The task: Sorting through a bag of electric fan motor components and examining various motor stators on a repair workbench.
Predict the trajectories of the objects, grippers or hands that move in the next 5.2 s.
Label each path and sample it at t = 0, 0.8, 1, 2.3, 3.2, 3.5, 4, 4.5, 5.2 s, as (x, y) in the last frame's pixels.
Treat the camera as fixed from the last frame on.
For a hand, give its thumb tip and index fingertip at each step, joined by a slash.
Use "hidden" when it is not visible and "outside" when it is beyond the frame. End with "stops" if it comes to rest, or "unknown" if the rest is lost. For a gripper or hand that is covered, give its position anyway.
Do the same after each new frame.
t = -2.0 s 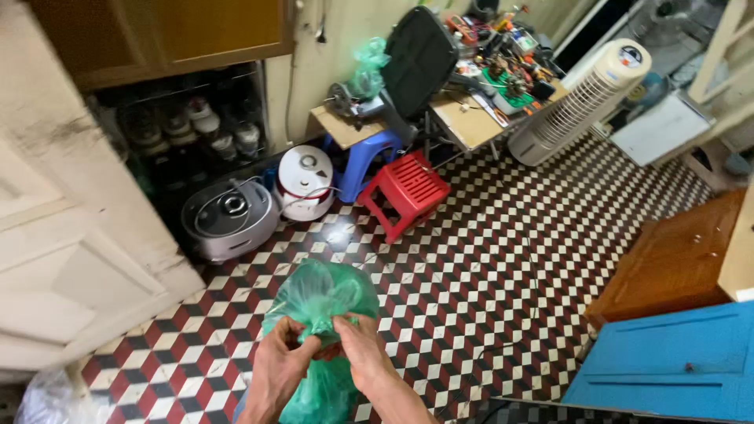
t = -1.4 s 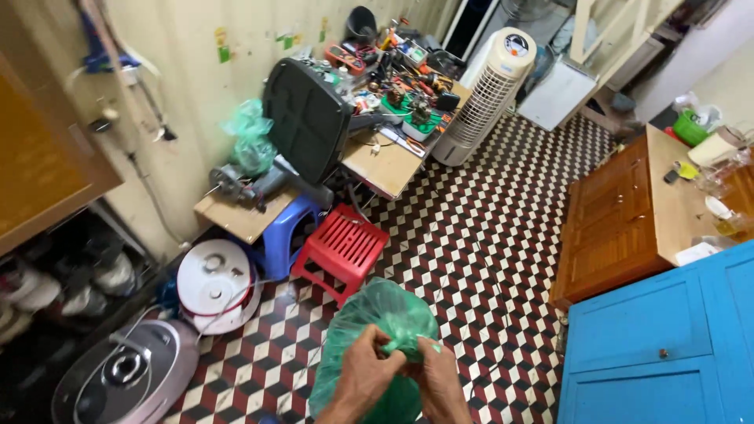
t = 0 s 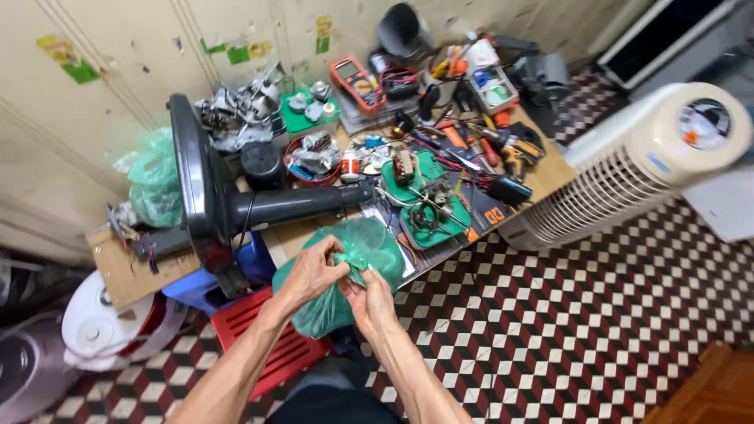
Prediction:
green plastic bag of motor parts: (336, 273) (320, 270) (320, 272) (323, 275) (326, 273) (333, 279) (335, 275) (338, 275) (344, 270)
left hand: (346, 266)/(339, 253) (333, 290)/(314, 264) (329, 299)/(309, 272) (343, 300)/(338, 292) (282, 327)/(280, 306) (336, 282)/(339, 263) (320, 316)/(312, 315) (307, 261)/(300, 215) (365, 258)/(331, 227)
right hand: (363, 265)/(356, 260) (337, 237)/(324, 245) (352, 250)/(341, 243) (365, 295)/(363, 282) (357, 214)/(365, 210) (349, 243)/(334, 228) (372, 227)/(353, 210) (371, 225)/(358, 194) (391, 231)/(377, 195)

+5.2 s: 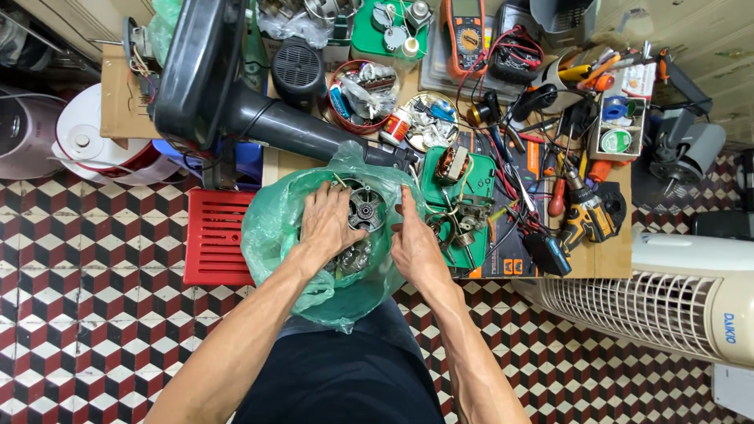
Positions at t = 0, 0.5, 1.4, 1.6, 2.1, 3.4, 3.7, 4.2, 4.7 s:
green plastic bag of motor parts: (332, 241) (333, 242) (326, 236) (325, 235) (323, 238) (327, 229) (323, 229) (322, 240) (306, 242)
round metal motor end cover with bracket: (365, 210) (369, 212) (348, 199) (349, 197) (345, 199) (341, 189) (336, 193) (313, 207) (313, 207)
left hand: (363, 236)/(347, 187) (371, 238)/(352, 187) (323, 188)/(327, 185) (312, 185)/(318, 183) (324, 188)/(324, 175) (344, 193)/(336, 161) (320, 204)/(305, 169) (304, 307)/(308, 274) (274, 273)/(249, 281)
right hand: (400, 233)/(409, 186) (400, 235)/(409, 189) (395, 227)/(398, 182) (391, 227)/(396, 183) (385, 244)/(375, 219) (370, 216)/(369, 204) (375, 220)/(369, 207) (385, 256)/(388, 259) (341, 295)/(336, 287)

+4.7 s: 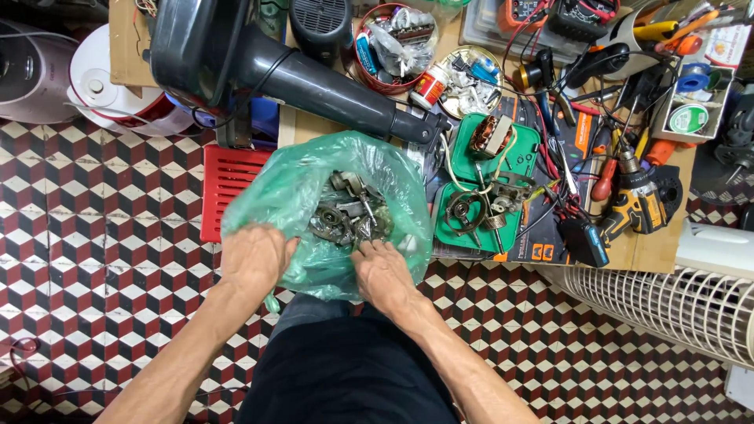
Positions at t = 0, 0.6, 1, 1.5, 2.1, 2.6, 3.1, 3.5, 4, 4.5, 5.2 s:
green plastic bag of motor parts: (332, 216) (335, 217) (336, 217) (331, 222) (331, 221) (333, 224) (357, 215) (365, 218) (363, 217) (361, 221) (356, 218)
round ribbed metal motor end cover: (330, 219) (330, 219) (330, 219) (325, 236) (333, 233) (320, 211) (341, 211) (341, 211) (341, 211) (341, 211) hidden
small yellowish plastic bag of parts: (372, 223) (372, 223) (372, 223) (372, 223) (372, 223) (372, 223) (372, 223) (372, 223) (372, 223) (390, 227) (359, 231)
left hand: (297, 246)/(272, 252) (314, 222)/(337, 206) (295, 242)/(306, 242) (282, 227)/(301, 223) (285, 224)/(298, 217) (294, 227)/(299, 222) (331, 253)/(333, 249) (375, 279)/(378, 261) (388, 251)/(387, 241) (378, 259)/(382, 236) (335, 240)/(324, 220)
right hand: (365, 273)/(360, 264) (322, 286)/(307, 268) (367, 267)/(364, 260) (357, 242)/(351, 215) (352, 260)/(351, 245) (347, 247)/(344, 219) (425, 233)/(425, 218) (425, 241)/(427, 244) (436, 248)/(434, 246) (429, 251)/(428, 248) (421, 249)/(420, 246)

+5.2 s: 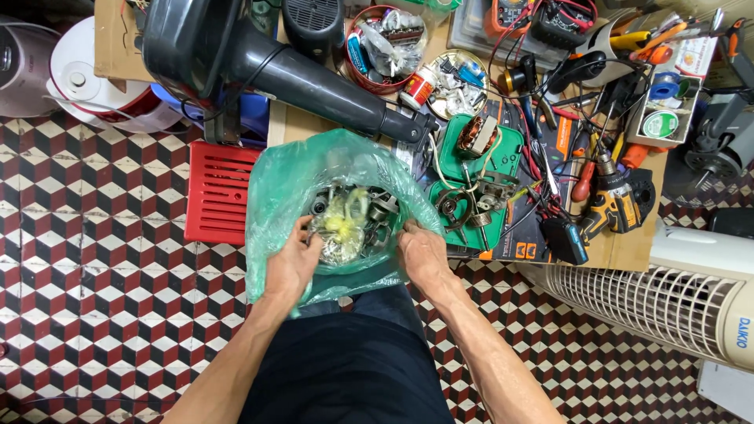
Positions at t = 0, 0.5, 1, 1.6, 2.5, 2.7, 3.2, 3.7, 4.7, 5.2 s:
green plastic bag of motor parts: (339, 218) (340, 215) (334, 214) (332, 213) (326, 218) (329, 217) (320, 226) (316, 225) (319, 213) (300, 237)
small yellowish plastic bag of parts: (342, 230) (304, 213) (302, 178) (288, 175) (291, 179) (291, 194) stops
left hand: (318, 240)/(308, 221) (303, 226)/(309, 227) (296, 196)/(297, 195) (298, 199)/(285, 183) (299, 205)/(274, 173) (315, 230)/(280, 190) (297, 282)/(289, 260) (294, 297)/(278, 291) (235, 201)/(247, 175) (305, 229)/(296, 225)
right hand: (404, 248)/(403, 245) (406, 241)/(404, 232) (387, 213)/(390, 195) (382, 229)/(387, 203) (380, 239)/(384, 218) (385, 229)/(388, 210) (364, 248)/(360, 237) (333, 262)/(340, 242) (363, 218)/(352, 192) (303, 180)/(319, 176)

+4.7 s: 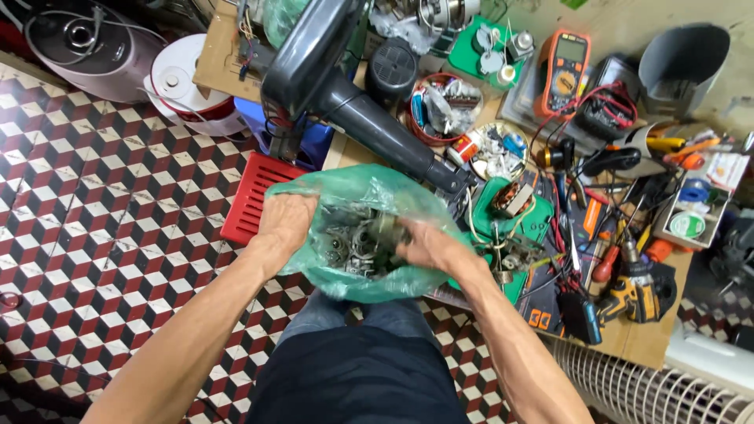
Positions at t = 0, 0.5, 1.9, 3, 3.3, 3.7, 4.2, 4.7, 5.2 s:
green plastic bag of motor parts: (365, 233) (348, 245) (345, 252) (363, 228) (359, 225) (366, 226) (362, 217) (368, 206) (414, 195)
left hand: (298, 204)/(314, 185) (356, 243)/(347, 238) (269, 212)/(274, 229) (296, 226)/(305, 230) (296, 235)/(298, 218) (286, 232)/(298, 223) (364, 239)/(359, 215) (412, 220)/(416, 224) outside/(435, 0)
right hand: (403, 247)/(397, 222) (360, 200)/(371, 201) (386, 230)/(385, 187) (401, 233)/(389, 203) (380, 235)/(388, 231) (399, 211)/(401, 202) (353, 209)/(357, 203) (416, 187)/(417, 199) outside

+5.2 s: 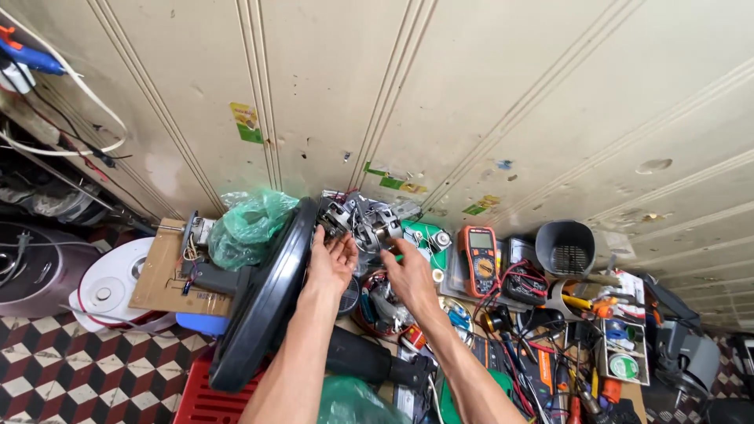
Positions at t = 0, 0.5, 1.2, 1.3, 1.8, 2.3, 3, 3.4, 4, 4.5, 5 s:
silver fan motor assembly with gearbox: (342, 216) (336, 214) (345, 158) (349, 156) (446, 276) (463, 357) (505, 418) outside outside outside outside
left hand: (319, 227)/(340, 235) (337, 228)/(340, 229) (370, 194)/(359, 189) (373, 197)/(362, 190) (431, 343)/(426, 317) (426, 414)/(426, 386) outside/(444, 416) outside outside outside outside
right hand: (385, 251)/(391, 242) (374, 240)/(378, 239) (373, 250)/(375, 234) (373, 254)/(374, 237) (479, 274)/(417, 291) (501, 352)/(480, 334) outside/(538, 380) (528, 422)/(537, 377) outside/(450, 406) outside outside

